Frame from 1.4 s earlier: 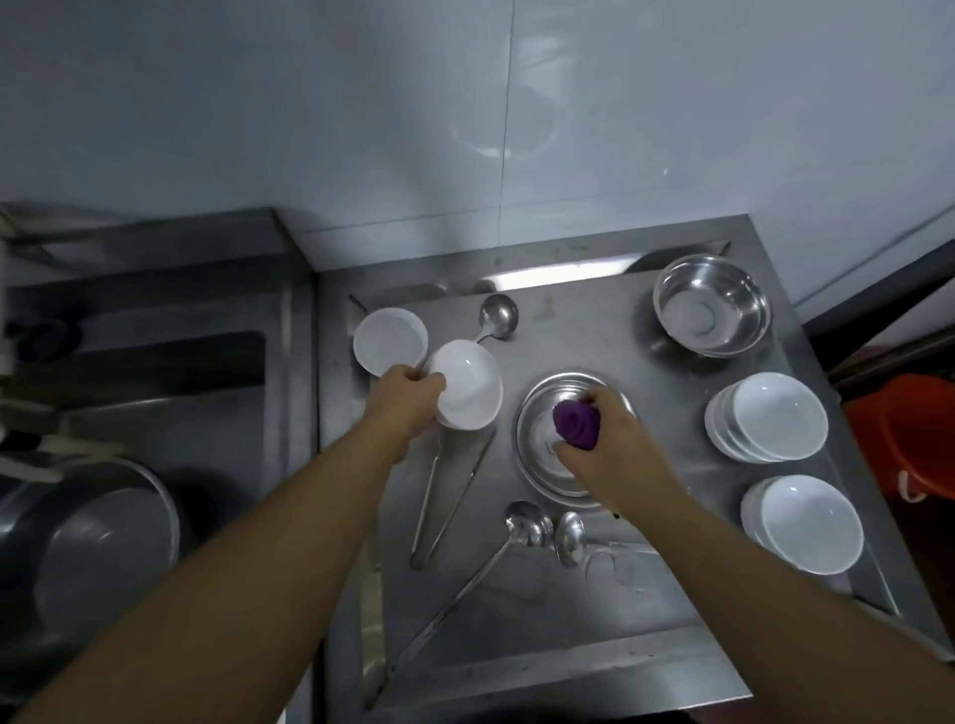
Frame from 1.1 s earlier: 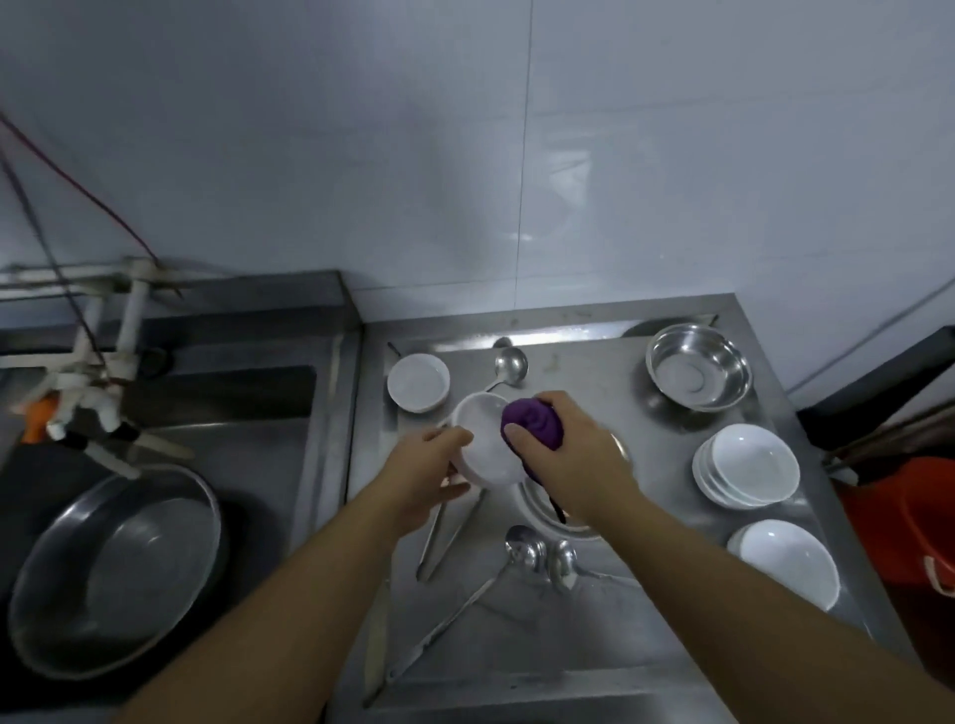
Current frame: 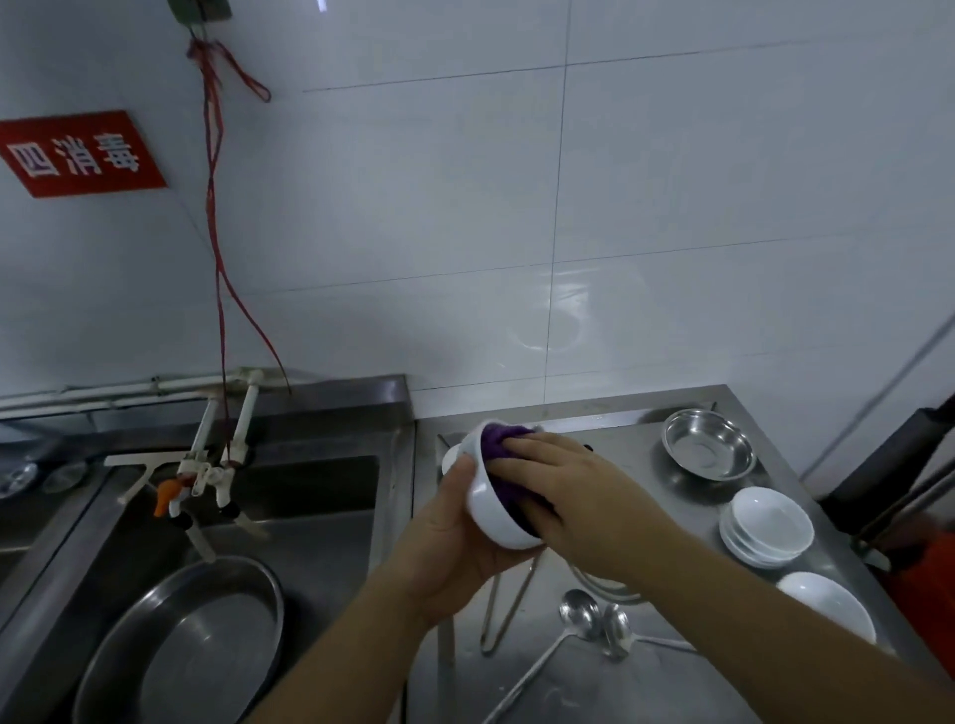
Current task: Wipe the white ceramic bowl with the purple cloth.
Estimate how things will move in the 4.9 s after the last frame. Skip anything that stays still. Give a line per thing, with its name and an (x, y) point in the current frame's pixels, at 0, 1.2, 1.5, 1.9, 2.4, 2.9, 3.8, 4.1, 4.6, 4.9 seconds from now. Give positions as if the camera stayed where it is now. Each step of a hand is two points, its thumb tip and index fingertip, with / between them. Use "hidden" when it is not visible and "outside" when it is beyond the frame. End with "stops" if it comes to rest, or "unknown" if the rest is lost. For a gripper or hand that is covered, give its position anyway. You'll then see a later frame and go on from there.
purple cloth: (507, 463) (562, 506) (591, 513) (586, 536) (584, 533) (576, 430) (583, 484) (597, 460) (575, 478) (597, 464)
white ceramic bowl: (498, 485) (519, 486) (535, 494) (533, 483) (522, 457) (515, 472) (545, 439) (541, 438) (541, 426) (541, 440)
left hand: (485, 457)/(513, 455) (529, 478)/(517, 453) (552, 503)/(529, 447) (535, 474)/(516, 430) (465, 455)/(496, 443) (509, 462)/(520, 460) (516, 446)/(532, 433) (515, 458)/(534, 404) (536, 436)/(552, 404) (511, 424)/(522, 408)
right hand: (520, 493)/(487, 462) (532, 474)/(512, 459) (571, 455)/(533, 470) (558, 464)/(532, 465) (577, 455)/(547, 459) (573, 407)/(572, 389) (571, 414)/(540, 417) (576, 390)/(555, 402) (562, 419)/(531, 428) (580, 398)/(565, 412)

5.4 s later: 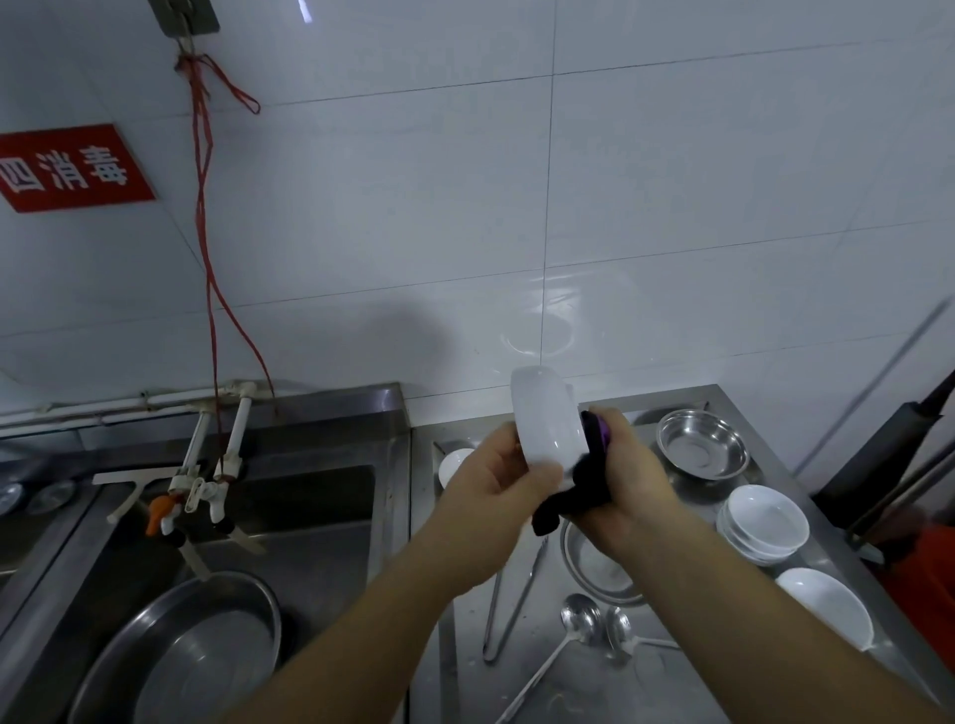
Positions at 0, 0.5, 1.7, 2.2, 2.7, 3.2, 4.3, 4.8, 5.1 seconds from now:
purple cloth: (585, 470) (562, 502) (600, 595) (866, 717) outside outside (899, 583) (903, 556) (798, 543)
white ceramic bowl: (548, 428) (537, 438) (531, 552) (765, 651) outside (927, 637) (837, 597) (828, 604) (828, 604)
left hand: (549, 457)/(560, 418) (540, 479)/(544, 491) (479, 531)/(490, 523) (699, 611)/(700, 601) (901, 687)/(890, 676) (865, 615)/(864, 606) (786, 591)/(802, 582) (791, 576)/(768, 566) (729, 579)/(705, 572)
right hand: (575, 419)/(557, 434) (567, 439)/(548, 449) (575, 555)/(578, 543) (841, 679)/(834, 663) outside outside (888, 609)/(893, 573) (895, 580)/(890, 546) (813, 575)/(792, 541)

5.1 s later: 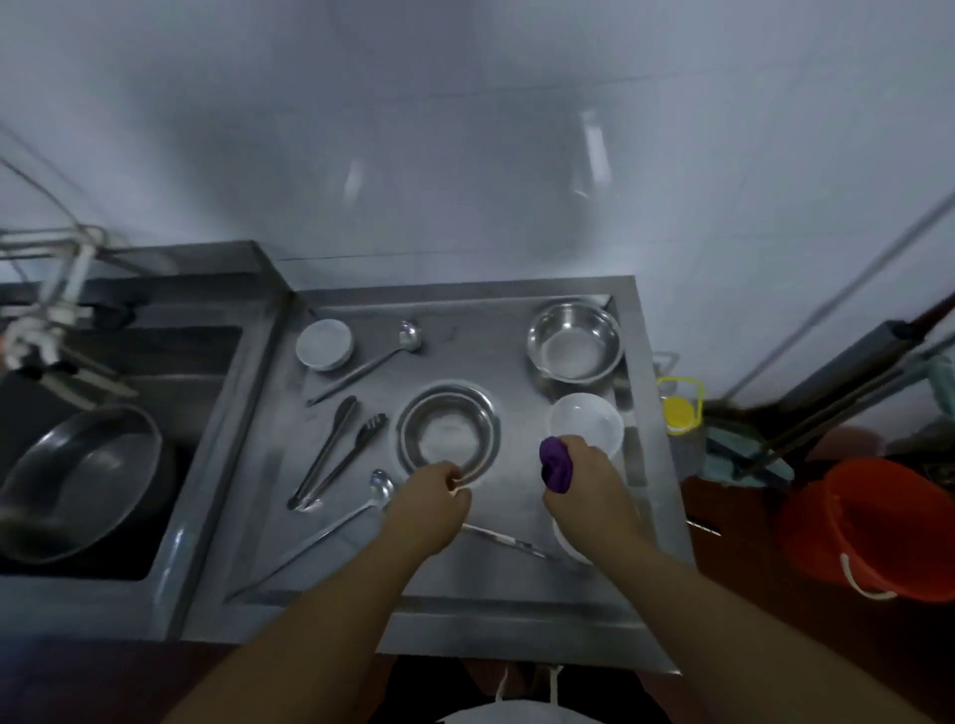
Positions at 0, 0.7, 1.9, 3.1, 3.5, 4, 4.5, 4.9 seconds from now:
purple cloth: (555, 463) (376, 437) (381, 410) (134, 394) (128, 353) (92, 441) (91, 369) (134, 415)
white ceramic bowl: (324, 345) (324, 345) (323, 362) (150, 392) (79, 372) (74, 392) (88, 379) (99, 378)
left hand: (466, 486)/(461, 474) (286, 457)/(292, 454) (309, 369)/(310, 378) (107, 384)/(222, 377) (3, 355)/(173, 347) (9, 389)/(174, 363) (4, 378)/(176, 347) (32, 385)/(169, 336)
right hand: (556, 495)/(550, 460) (375, 454)/(378, 428) (370, 420)/(386, 394) (126, 404)/(116, 361) (129, 388)/(101, 347) (39, 375)/(84, 390) (70, 337)/(80, 307) (100, 357)/(111, 355)

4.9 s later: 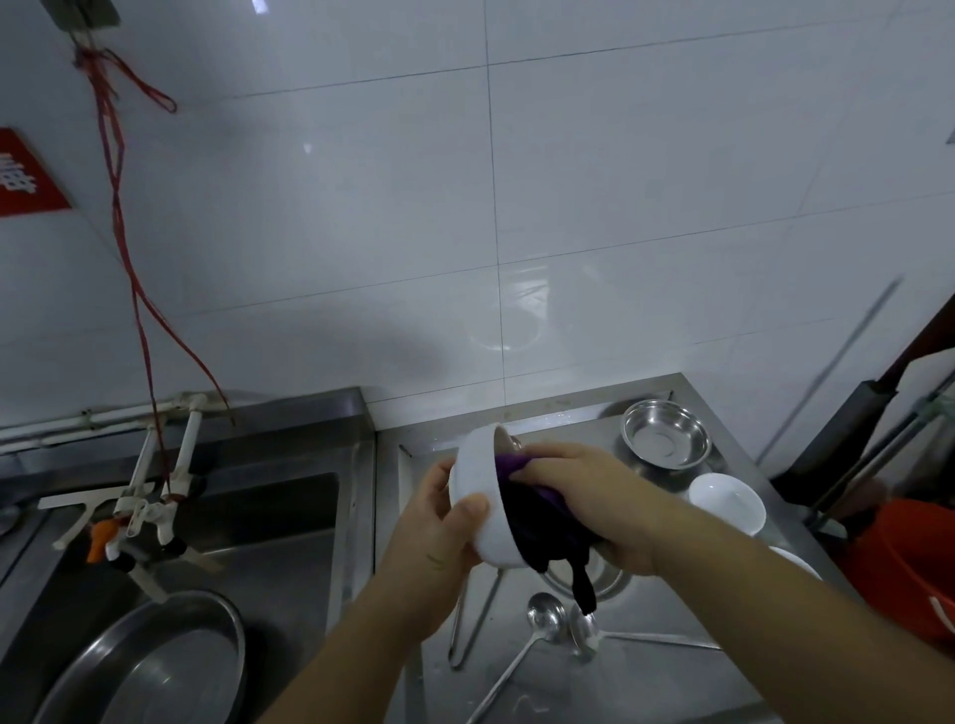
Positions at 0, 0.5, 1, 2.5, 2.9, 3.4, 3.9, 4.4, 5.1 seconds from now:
purple cloth: (545, 519) (575, 519) (586, 517) (570, 474) (580, 446) (603, 463) (577, 511) (555, 548) (546, 689)
white ceramic bowl: (488, 496) (513, 490) (520, 466) (539, 441) (537, 446) (565, 451) (551, 471) (510, 488) (459, 632)
left hand: (498, 498)/(488, 456) (542, 532)/(505, 437) (470, 480)/(502, 473) (528, 469)/(524, 464) (505, 427)/(529, 414) (567, 512)/(573, 467) (548, 516)/(563, 515) (520, 544)/(529, 494) (467, 677)/(463, 674)
right hand: (508, 471)/(490, 473) (526, 464)/(511, 477) (569, 452)/(531, 441) (554, 405)/(510, 436) (567, 377)/(534, 404) (587, 405)/(551, 431) (571, 450)/(540, 472) (555, 485)/(533, 497) (530, 686)/(552, 663)

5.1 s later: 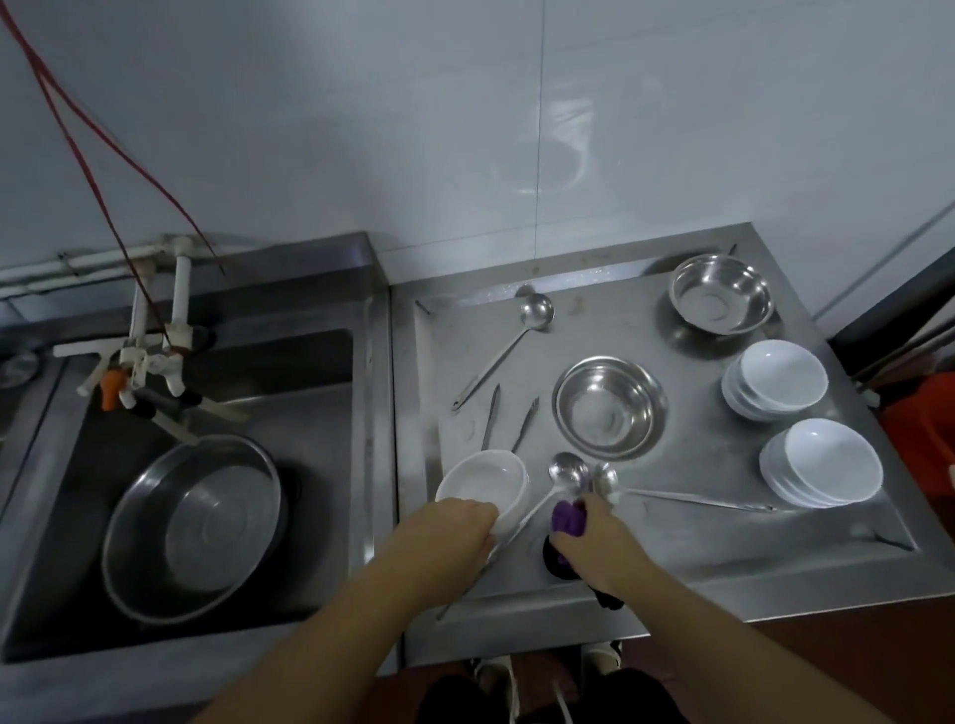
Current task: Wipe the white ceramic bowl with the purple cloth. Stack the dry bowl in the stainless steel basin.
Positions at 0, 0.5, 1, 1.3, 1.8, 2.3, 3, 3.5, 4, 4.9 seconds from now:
purple cloth: (567, 537) (552, 571) (574, 577) stops
white ceramic bowl: (483, 490) (470, 541) (473, 522) (500, 507) (660, 536) outside (926, 447) (859, 443) (846, 450) (835, 458)
left hand: (492, 530)/(487, 526) (471, 582)/(475, 572) (458, 572)/(469, 560) (506, 557)/(501, 542) (596, 503)/(602, 498) (919, 591)/(921, 574) (875, 438)/(863, 428) (819, 454)/(814, 445) (801, 468)/(806, 454) (784, 441)/(789, 453)
right hand: (552, 535)/(574, 515) (541, 580)/(546, 554) (512, 513)/(512, 506) (541, 508)/(542, 496) (710, 545)/(703, 529) outside outside (889, 441)/(886, 435) (874, 449)/(872, 442) (860, 428)/(829, 441)

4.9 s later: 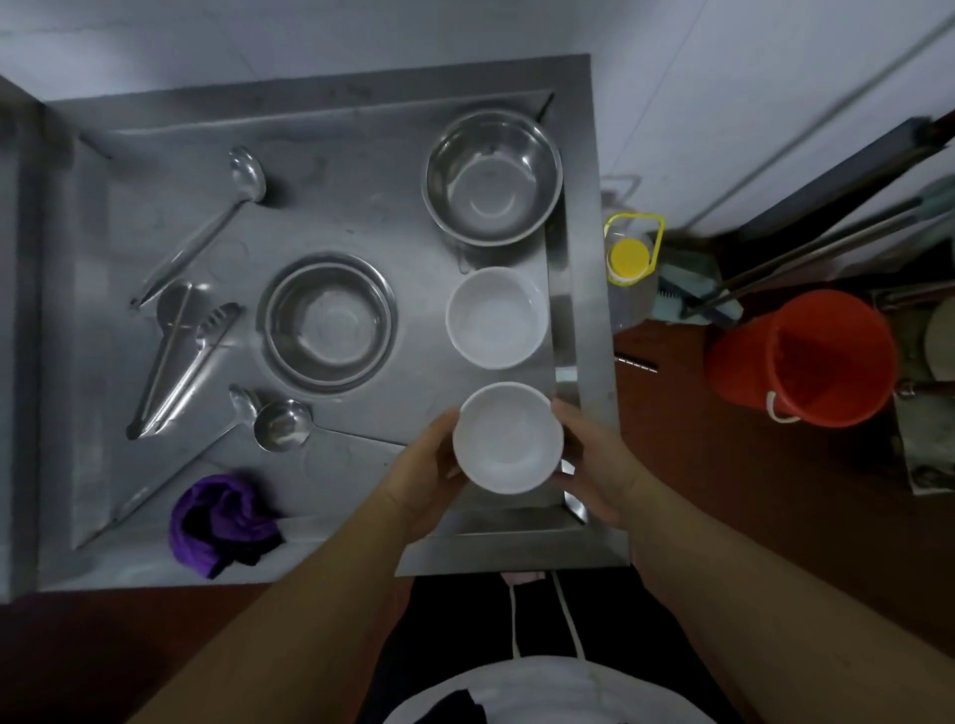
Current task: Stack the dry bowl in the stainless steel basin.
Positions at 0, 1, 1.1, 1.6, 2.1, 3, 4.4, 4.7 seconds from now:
white ceramic bowl: (509, 437) (484, 236) (485, 179) (496, 118) (492, 133) (490, 129) hidden hidden
stack of white bowls: (509, 448) (484, 260) (483, 204) (493, 147) (489, 157) stops
stack of white bowls: (497, 316) (497, 316) (497, 316) (497, 316) (497, 316) (497, 321) (487, 60) (490, 73)
left hand: (460, 411)/(482, 418) (408, 206)/(440, 241) (411, 142)/(442, 195) (450, 84)/(478, 133) (446, 107)/(466, 150) (438, 303)/(457, 311) (420, 22)/(440, 74) (447, 38)/(451, 79)
right hand: (552, 405)/(529, 409) (540, 186)/(520, 235) (542, 125)/(522, 183) (541, 76)/(525, 131) (531, 99)/(522, 140) (547, 297)/(527, 305) (549, 10)/(539, 74) (546, 32)/(541, 87)

